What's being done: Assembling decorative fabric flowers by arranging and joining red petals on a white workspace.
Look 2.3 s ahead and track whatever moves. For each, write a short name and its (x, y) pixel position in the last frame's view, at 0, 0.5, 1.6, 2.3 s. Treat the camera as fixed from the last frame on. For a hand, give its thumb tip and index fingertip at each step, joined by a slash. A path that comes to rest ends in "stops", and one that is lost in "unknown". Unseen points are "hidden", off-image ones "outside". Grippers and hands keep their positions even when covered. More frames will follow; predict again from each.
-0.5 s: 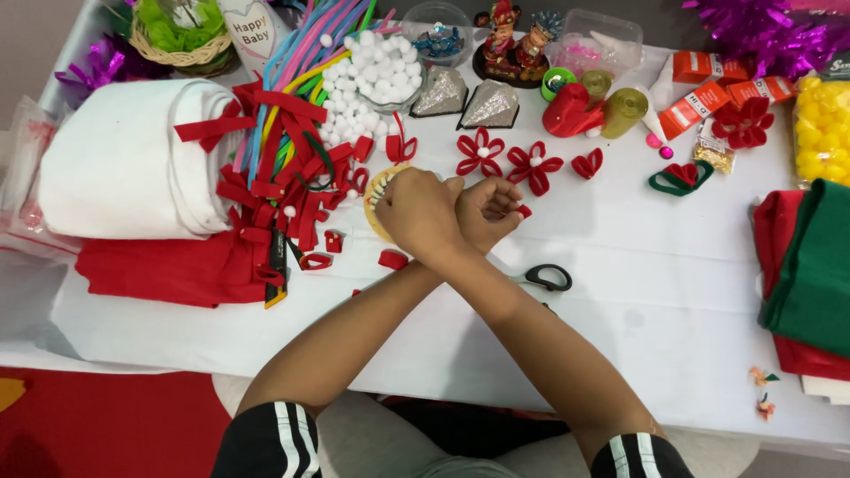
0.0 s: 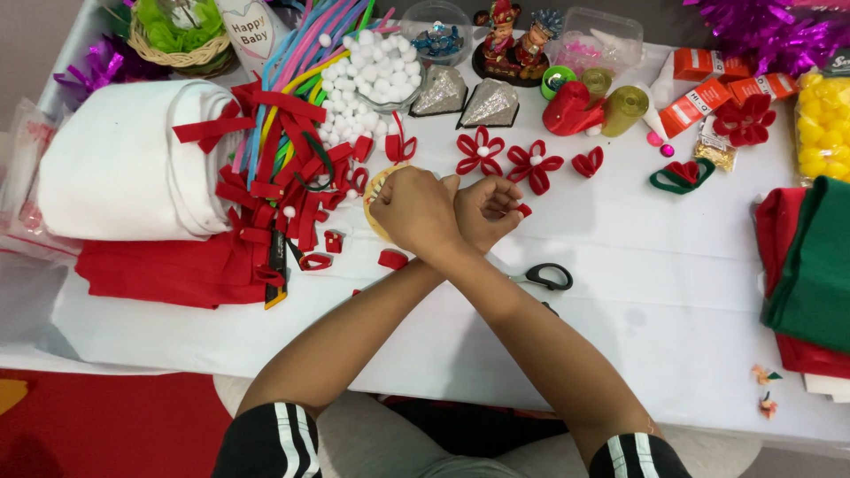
right hand: (382, 207)/(384, 218) (498, 197)/(493, 182) (542, 215)/(540, 214) (539, 218)/(540, 218)

